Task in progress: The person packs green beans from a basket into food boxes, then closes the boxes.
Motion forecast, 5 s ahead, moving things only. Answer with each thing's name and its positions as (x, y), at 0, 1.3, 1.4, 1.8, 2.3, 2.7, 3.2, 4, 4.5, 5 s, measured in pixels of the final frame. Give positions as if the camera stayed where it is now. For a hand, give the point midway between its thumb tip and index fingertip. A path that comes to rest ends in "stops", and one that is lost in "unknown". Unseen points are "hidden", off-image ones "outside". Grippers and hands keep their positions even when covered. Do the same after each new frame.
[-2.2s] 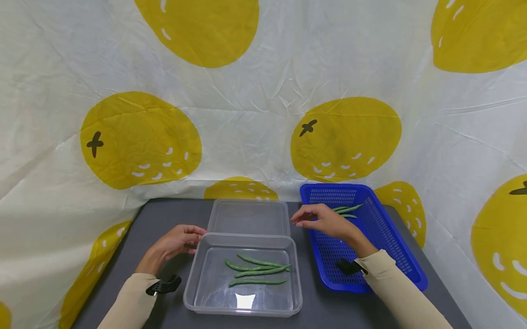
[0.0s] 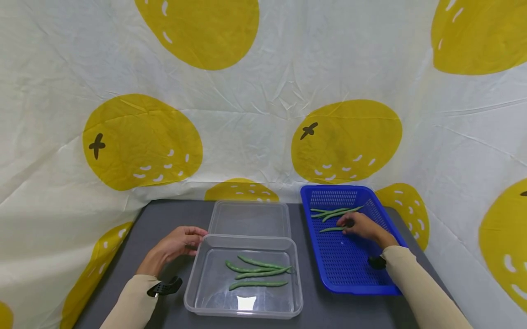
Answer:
green bean: (339, 228) (334, 223) (334, 223) (330, 220) (321, 220) (310, 222) (298, 230) (275, 244) (260, 290) (260, 290)
right hand: (346, 230) (340, 223) (341, 223) (338, 221) (329, 222) (319, 225) (306, 232) (282, 248) (271, 259) (300, 230)

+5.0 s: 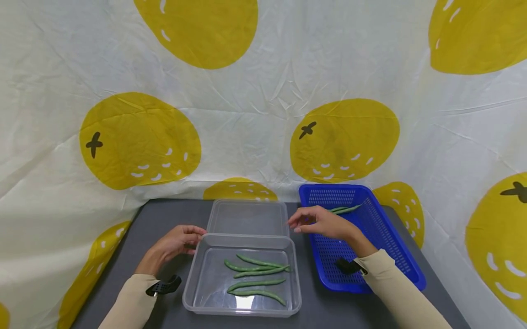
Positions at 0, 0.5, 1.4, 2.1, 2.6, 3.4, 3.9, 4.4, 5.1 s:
green bean: (342, 211) (342, 211) (342, 211) (337, 215) (338, 217) (340, 224) (340, 219) (335, 218) (326, 219)
right hand: (298, 229) (320, 216) (337, 213) (341, 218) (344, 219) (345, 224) (343, 219) (339, 220) (330, 222)

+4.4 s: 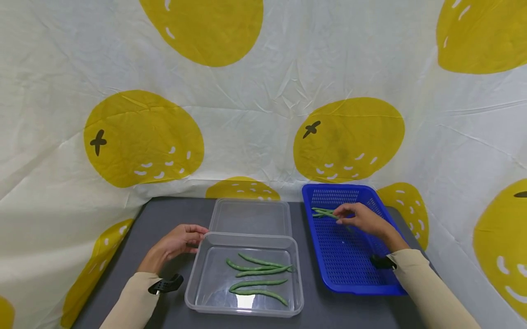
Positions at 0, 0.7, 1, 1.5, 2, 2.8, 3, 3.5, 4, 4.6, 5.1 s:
green bean: (338, 218) (329, 220) (322, 222) (309, 228) (294, 230) (273, 242) (261, 277) stops
right hand: (342, 220) (333, 223) (326, 226) (312, 231) (297, 234) (276, 246) (277, 246) (309, 215) (327, 213) (333, 211) (338, 214)

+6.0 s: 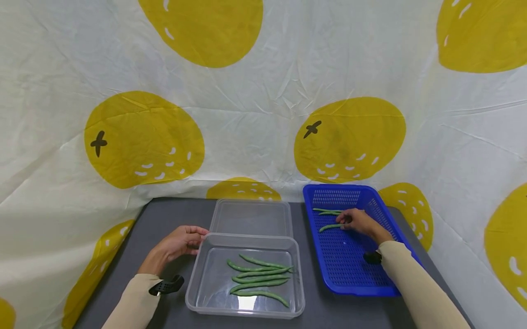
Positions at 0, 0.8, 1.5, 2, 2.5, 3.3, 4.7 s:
green bean: (338, 225) (338, 225) (337, 216) (330, 219) (319, 223) (293, 241) (258, 284)
right hand: (345, 226) (343, 226) (343, 218) (335, 219) (325, 225) (298, 242) (317, 222)

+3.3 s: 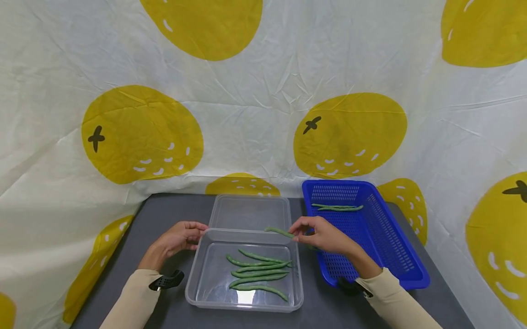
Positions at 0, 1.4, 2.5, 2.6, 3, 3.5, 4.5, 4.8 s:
green bean: (292, 237) (257, 279) stops
right hand: (297, 238) (316, 218) (343, 208) (345, 209) (348, 211) (348, 213) (347, 220) (344, 220)

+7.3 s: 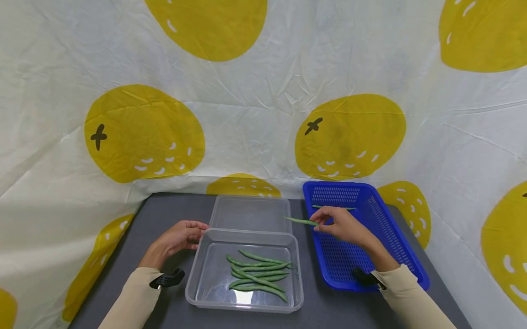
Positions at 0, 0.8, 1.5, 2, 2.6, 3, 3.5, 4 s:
green bean: (313, 223) (272, 245) (266, 268) stops
right hand: (319, 228) (283, 248) (286, 241) (306, 217) (326, 203) (333, 204) (338, 208) (341, 211)

